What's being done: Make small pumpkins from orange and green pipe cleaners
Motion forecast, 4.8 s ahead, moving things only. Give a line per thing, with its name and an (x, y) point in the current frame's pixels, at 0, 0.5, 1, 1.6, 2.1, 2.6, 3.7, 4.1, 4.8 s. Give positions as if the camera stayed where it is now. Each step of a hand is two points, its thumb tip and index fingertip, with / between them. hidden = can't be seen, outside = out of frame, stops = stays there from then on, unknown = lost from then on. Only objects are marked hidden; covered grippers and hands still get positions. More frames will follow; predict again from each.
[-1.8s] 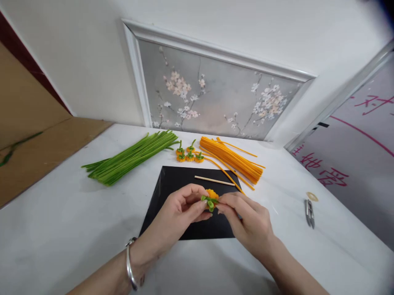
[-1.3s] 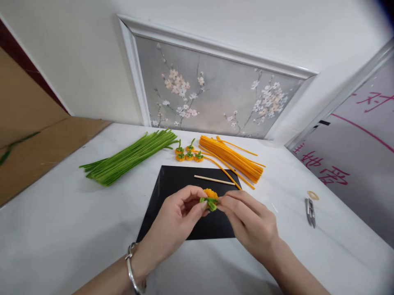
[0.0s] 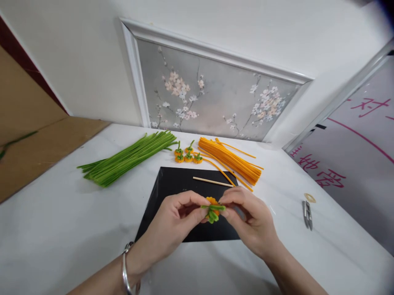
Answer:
orange pipe cleaner pumpkin with green stem: (212, 209) (210, 207) (211, 216) (209, 221) stops
left hand: (210, 210)/(213, 209) (204, 210)/(214, 211) (212, 213)/(214, 216) (213, 217)/(213, 220) (213, 214)/(215, 218) (214, 213)/(214, 218) (213, 215)/(212, 217) (214, 214)/(210, 218) (214, 214)/(212, 220)
right hand: (224, 207)/(219, 207) (226, 209)/(215, 215) (214, 211)/(214, 209) (213, 218)/(212, 219) (218, 217)/(215, 220) (213, 219)/(214, 225) (219, 217)/(214, 221) (219, 214)/(214, 222) (220, 218)/(219, 224)

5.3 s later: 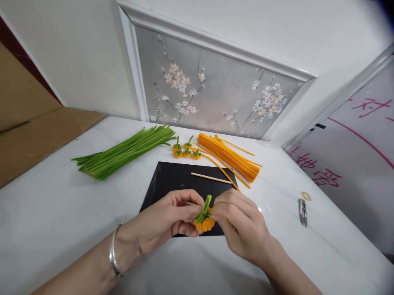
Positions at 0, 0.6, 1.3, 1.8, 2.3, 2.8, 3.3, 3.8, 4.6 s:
orange pipe cleaner pumpkin with green stem: (204, 220) (204, 197) (206, 201) (207, 204) (206, 203) (207, 199) (208, 202) (205, 196) (207, 200)
left hand: (207, 209)/(202, 212) (200, 199)/(202, 203) (204, 202)/(206, 206) (206, 207)/(208, 208) (204, 204)/(212, 197) (204, 203)/(211, 199) (206, 208)/(211, 195) (206, 197)/(207, 189) (203, 189)/(209, 190)
right hand: (221, 214)/(209, 220) (220, 202)/(217, 203) (219, 208)/(209, 214) (217, 207)/(209, 213) (218, 204)/(213, 207) (218, 203)/(212, 206) (215, 207)/(218, 216) (211, 208)/(212, 215) (222, 196)/(218, 196)

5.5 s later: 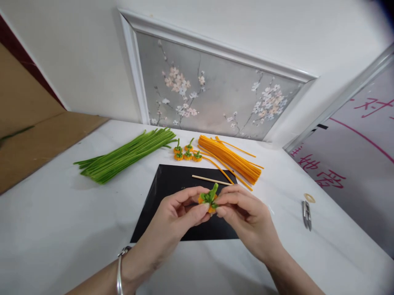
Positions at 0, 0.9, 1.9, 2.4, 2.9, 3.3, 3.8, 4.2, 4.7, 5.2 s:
orange pipe cleaner pumpkin with green stem: (208, 201) (209, 208) (209, 216) (208, 212) (207, 210) (208, 213) (206, 211) (206, 202) (201, 202) (199, 200)
left hand: (209, 207)/(211, 193) (205, 214)/(217, 200) (209, 210)/(218, 204) (207, 201)/(217, 198) (209, 200)/(214, 200) (207, 206)/(215, 205) (203, 202)/(212, 203) (203, 198)/(214, 189) (203, 207)/(212, 194) (199, 205)/(212, 189)
right hand: (220, 207)/(215, 206) (219, 208)/(215, 210) (220, 214)/(215, 218) (218, 218)/(210, 214) (216, 218)/(211, 213) (212, 207)/(214, 209) (211, 214)/(209, 212) (215, 206)/(214, 187) (219, 204)/(211, 199) (214, 207)/(204, 210)

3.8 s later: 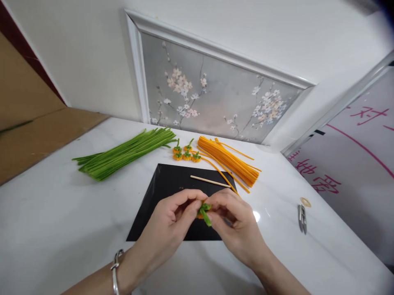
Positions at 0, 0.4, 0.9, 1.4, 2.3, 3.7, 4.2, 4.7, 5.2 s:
orange pipe cleaner pumpkin with green stem: (203, 211) (204, 203) (199, 203) (197, 200) (200, 192) (199, 195) (200, 197) (207, 199) (204, 190)
left hand: (200, 202)/(210, 203) (201, 199)/(212, 190) (200, 208)/(210, 195) (197, 206)/(210, 190) (203, 201)/(206, 206) (206, 202)/(204, 205) (203, 203)/(203, 209) (196, 206)/(193, 198) (201, 200)/(195, 185)
right hand: (208, 214)/(206, 212) (213, 207)/(213, 188) (216, 205)/(209, 200) (211, 207)/(201, 211) (197, 203)/(195, 208) (209, 202)/(204, 201) (213, 200)/(211, 195) (209, 206)/(208, 190) (209, 206)/(211, 182)

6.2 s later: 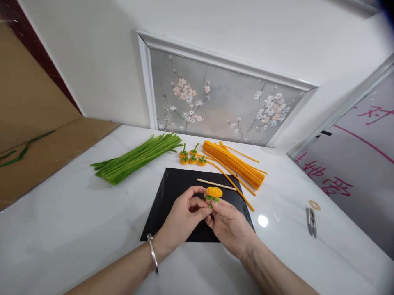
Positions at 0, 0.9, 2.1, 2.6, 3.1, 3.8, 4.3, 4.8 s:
orange pipe cleaner pumpkin with green stem: (214, 194) (184, 166) (174, 158) (174, 158) (170, 155) (217, 182) (223, 178) (224, 180)
left hand: (213, 208)/(208, 193) (216, 229)/(220, 214) (214, 229)/(219, 216) (219, 217)/(219, 207) (178, 154)/(175, 151) (218, 177)/(222, 176) (223, 179)/(224, 176) (222, 179)/(225, 176)
right hand: (212, 201)/(210, 201) (193, 159)/(188, 163) (194, 145)/(185, 144) unknown

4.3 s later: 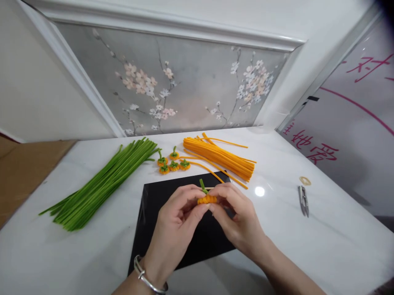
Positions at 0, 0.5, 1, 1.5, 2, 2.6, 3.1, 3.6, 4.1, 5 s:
left hand: (207, 204)/(207, 199) (205, 203)/(209, 196) (203, 198)/(204, 187) (206, 202)/(209, 195) (206, 200)/(209, 198) (207, 209)/(210, 191) (209, 207)/(212, 191) (202, 201)/(207, 195) (202, 202)/(206, 193) (199, 196)/(201, 193)
right hand: (214, 204)/(209, 200) (213, 204)/(210, 202) (218, 189)/(213, 189) (209, 196)/(208, 204) (207, 200)/(206, 207) (207, 202)/(207, 194) (210, 201)/(208, 197) (211, 200)/(206, 195) (211, 201)/(205, 200) (205, 207)/(202, 194)

